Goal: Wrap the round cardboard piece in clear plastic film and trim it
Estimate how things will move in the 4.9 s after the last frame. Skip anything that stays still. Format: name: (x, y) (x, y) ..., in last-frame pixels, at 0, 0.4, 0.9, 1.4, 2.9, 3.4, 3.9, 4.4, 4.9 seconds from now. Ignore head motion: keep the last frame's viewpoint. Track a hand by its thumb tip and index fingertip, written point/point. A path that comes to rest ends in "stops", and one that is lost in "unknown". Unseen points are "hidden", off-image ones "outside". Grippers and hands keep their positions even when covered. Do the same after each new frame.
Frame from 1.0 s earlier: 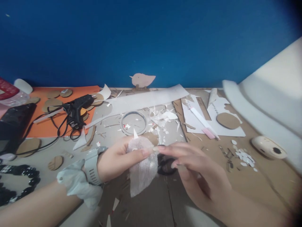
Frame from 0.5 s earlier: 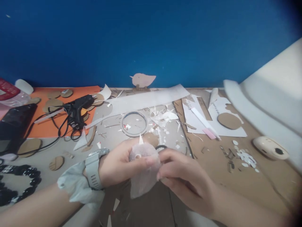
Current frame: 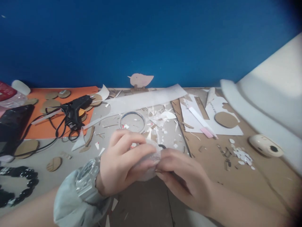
film-wrapped bird-shaped cardboard piece: (147, 161) (146, 162) (147, 163) (146, 163) (146, 157) (142, 149) (142, 153) (144, 157) (143, 157)
left hand: (150, 155)/(154, 150) (146, 154)/(154, 154) (148, 153)/(154, 152) (147, 155)/(150, 157) (150, 149)/(154, 145) (150, 141)/(148, 143) (151, 147)/(150, 146) (152, 151)/(152, 148) (151, 151)/(150, 148)
right hand: (161, 171)/(156, 176) (159, 173)/(154, 174) (159, 169)/(154, 174) (159, 171)/(152, 173) (164, 168)/(157, 171) (160, 163)/(160, 170) (155, 167)/(166, 180) (156, 164)/(164, 177) (158, 164)/(168, 176)

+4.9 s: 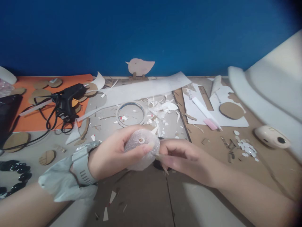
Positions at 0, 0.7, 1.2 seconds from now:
film-wrapped bird-shaped cardboard piece: (142, 149) (140, 144) (140, 148)
left hand: (151, 144)/(149, 140) (146, 137)/(146, 121) (153, 145)/(149, 127)
right hand: (158, 157)/(169, 169) (180, 158)/(173, 164) (176, 154)/(173, 160)

